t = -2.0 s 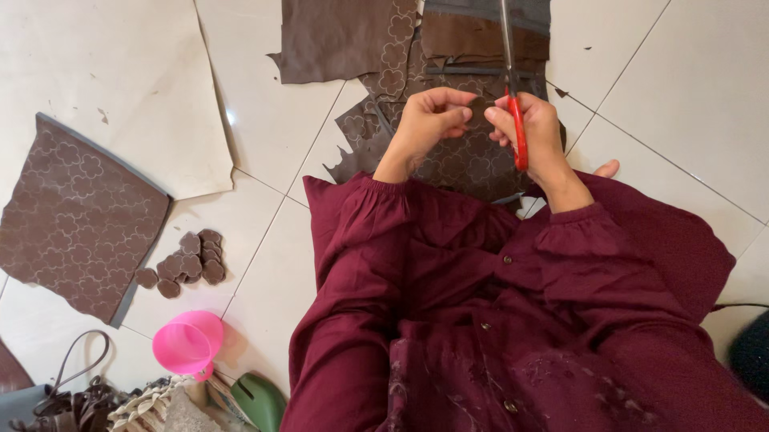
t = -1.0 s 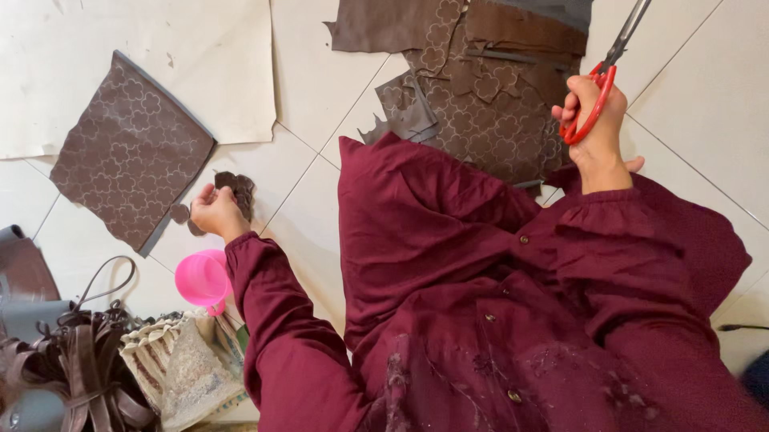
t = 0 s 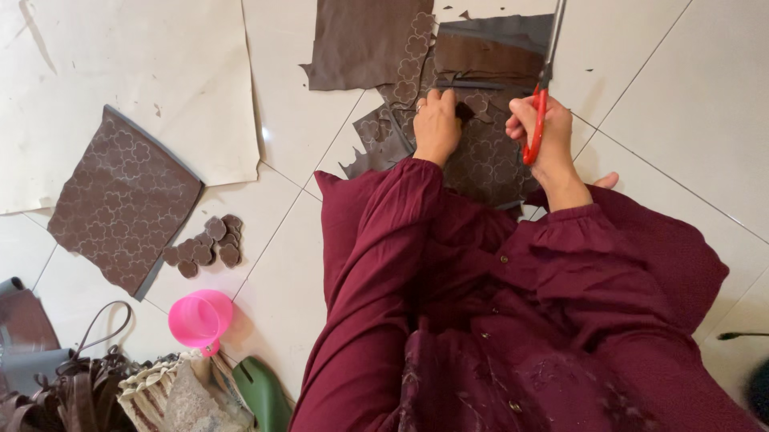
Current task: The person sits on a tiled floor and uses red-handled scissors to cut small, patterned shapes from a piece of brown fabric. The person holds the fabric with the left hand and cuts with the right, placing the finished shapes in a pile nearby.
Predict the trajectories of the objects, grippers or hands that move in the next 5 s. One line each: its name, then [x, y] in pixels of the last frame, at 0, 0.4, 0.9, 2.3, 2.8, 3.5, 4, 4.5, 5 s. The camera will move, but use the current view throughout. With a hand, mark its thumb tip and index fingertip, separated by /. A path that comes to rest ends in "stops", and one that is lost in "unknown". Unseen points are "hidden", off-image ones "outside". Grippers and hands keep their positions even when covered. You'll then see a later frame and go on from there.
red-handled scissors: [543, 86] [519, 102] [523, 99] [492, 121] [489, 125] [487, 125] [498, 119] [495, 124] [494, 125]
small brown flower cutout: [470, 106] [482, 103] [471, 87] [467, 85] [462, 89] stops
left hand: [459, 115]/[454, 94] [490, 107]/[481, 103] [474, 96]/[469, 93] [475, 95]/[466, 93] [471, 90]/[466, 91] [473, 90]/[466, 96] [465, 89]/[462, 86] [471, 96]/[465, 102] [471, 93]/[464, 105]
right hand: [516, 103]/[517, 108] [494, 120]/[503, 115] [498, 115]/[503, 112] [494, 129]/[479, 153] [488, 132]/[477, 157] [490, 134]/[476, 159] [496, 125]/[486, 153] [490, 137]/[477, 146] [489, 135]/[490, 161]

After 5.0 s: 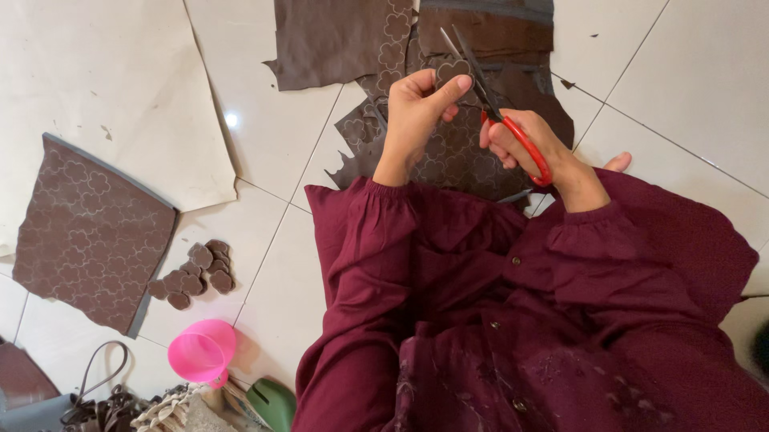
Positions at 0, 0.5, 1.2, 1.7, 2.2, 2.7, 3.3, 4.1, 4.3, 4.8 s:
red-handled scissors: [493, 110] [490, 109] [508, 95] [493, 110] [492, 110] [492, 109] [494, 109] [501, 111] stops
small brown flower cutout: [453, 74] [453, 74] [466, 85] [456, 80] [455, 80] [456, 79] [455, 79] [449, 75] stops
left hand: [465, 77]/[457, 91] [465, 77]/[460, 85] [472, 91]/[470, 86] [463, 84]/[458, 89] [464, 82]/[462, 85] [465, 80]/[461, 85] [464, 80]/[461, 83] [456, 78]/[458, 79] [454, 77]/[455, 78] [450, 75]/[449, 77]
right hand: [489, 125]/[490, 147] [493, 123]/[486, 150] [493, 113]/[484, 109] [482, 138]/[475, 127] [489, 125]/[479, 139] [496, 122]/[485, 142] [494, 123]/[489, 145] [501, 130]/[505, 149] [499, 128]/[507, 150] [507, 123]/[513, 149]

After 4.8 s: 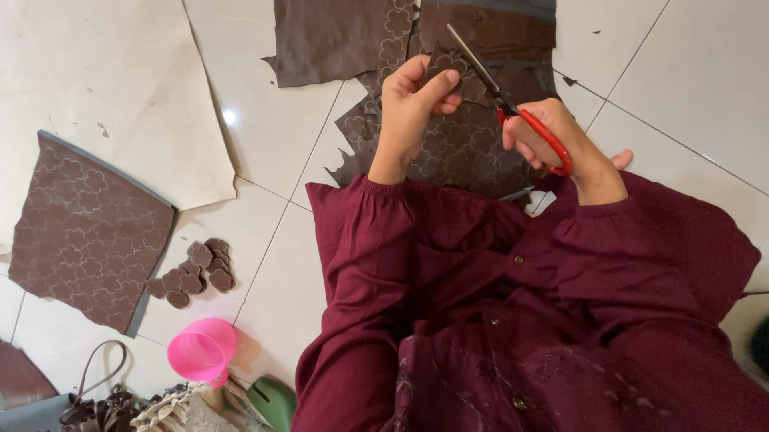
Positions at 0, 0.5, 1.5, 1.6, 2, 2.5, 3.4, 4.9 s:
small brown flower cutout: [446, 71] [460, 77] [461, 76] [461, 77] [462, 79] stops
left hand: [451, 72]/[450, 73] [465, 83]/[457, 88] [469, 77]/[461, 87] [469, 79]/[462, 87] [469, 81]/[460, 92] [470, 83]/[463, 91] [468, 82]/[463, 89] [472, 84]/[468, 85]
right hand: [508, 121]/[514, 146] [506, 125]/[484, 127] [505, 121]/[490, 144] [517, 124]/[483, 146] [517, 125]/[492, 148] [519, 124]/[503, 152] [507, 122]/[507, 151] [513, 136]/[481, 138]

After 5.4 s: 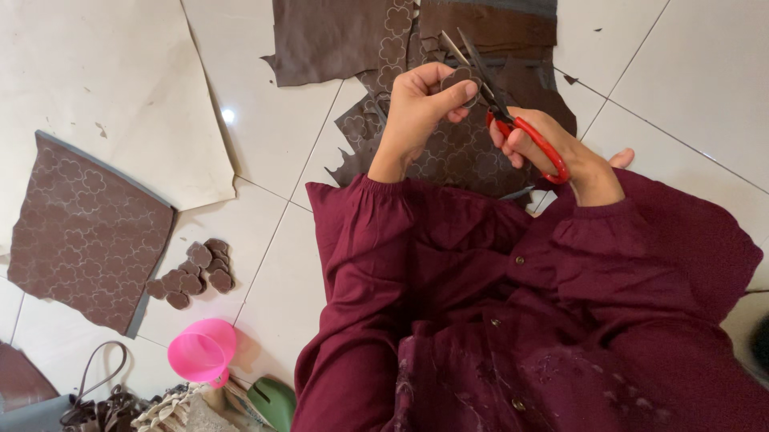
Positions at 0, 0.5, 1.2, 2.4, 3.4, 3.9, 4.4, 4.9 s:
red-handled scissors: [499, 112] [512, 95] [538, 81] [528, 79] [490, 111] [491, 114] stops
small brown flower cutout: [459, 84] [449, 73] [494, 106] [465, 79] [414, 46] stops
left hand: [471, 83]/[466, 86] [462, 73]/[458, 70] [494, 111]/[498, 106] [472, 83]/[476, 61] [424, 50]/[403, 9] [424, 50]/[403, 11] [423, 49]/[407, 11] [427, 49]/[412, 15]
right hand: [522, 136]/[505, 147] [508, 110]/[502, 127] [509, 99]/[513, 100] [506, 89]/[508, 103] [478, 130]/[496, 143] [477, 131]/[496, 145] [484, 134]/[504, 151] [487, 132]/[492, 148]

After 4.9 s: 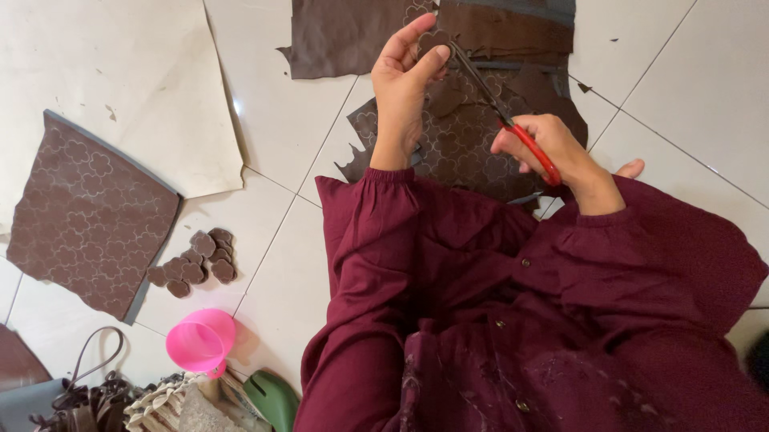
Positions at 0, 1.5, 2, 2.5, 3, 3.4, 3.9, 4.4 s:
red-handled scissors: [507, 119] [509, 113] [509, 110] stops
small brown flower cutout: [434, 47] [477, 75] [476, 74] [473, 73] [475, 75] [476, 74] [477, 75] [483, 78]
left hand: [443, 50]/[430, 15] [482, 78]/[472, 58] [483, 76]/[472, 60] [480, 74]/[474, 55] [477, 77]/[465, 43] [480, 77]/[462, 41] [479, 78]/[464, 44] [465, 69]/[468, 57]
right hand: [498, 136]/[501, 153] [518, 124]/[511, 150] [510, 121]/[510, 150] [515, 117]/[511, 145] [518, 125]/[503, 143] [514, 124]/[498, 141] [513, 121]/[498, 144] [517, 113]/[499, 148]

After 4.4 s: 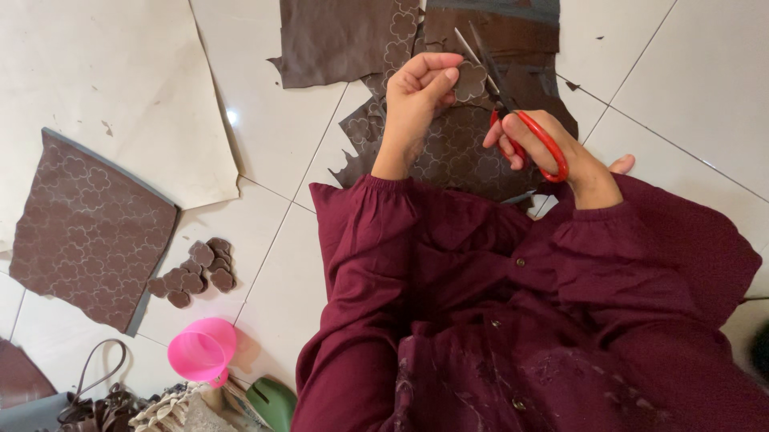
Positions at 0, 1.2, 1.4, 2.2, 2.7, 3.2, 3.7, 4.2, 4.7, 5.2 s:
red-handled scissors: [502, 107] [575, 62] [578, 59] [516, 81] [531, 84] [502, 100] [483, 112] [488, 111] stops
small brown flower cutout: [470, 80] [207, 214] [175, 231] stops
flower-patterned brown fabric strip: [400, 40] [400, 40] [400, 40] [457, 39] [446, 99] [405, 70] [430, 83] stops
left hand: [453, 71]/[456, 59] [175, 197]/[137, 189] [324, 87]/[303, 57] [448, 79]/[449, 73] [471, 106]/[471, 99] [423, 65]/[414, 33] [460, 71]/[447, 41] stops
right hand: [506, 113]/[491, 148] [595, 48]/[537, 94] [595, 49]/[540, 93] [491, 106]/[489, 116] [505, 114]/[515, 116] [494, 114]/[483, 127] [476, 130]/[465, 137] [490, 123]/[475, 144] [496, 121]/[483, 150] [498, 125]/[490, 150]

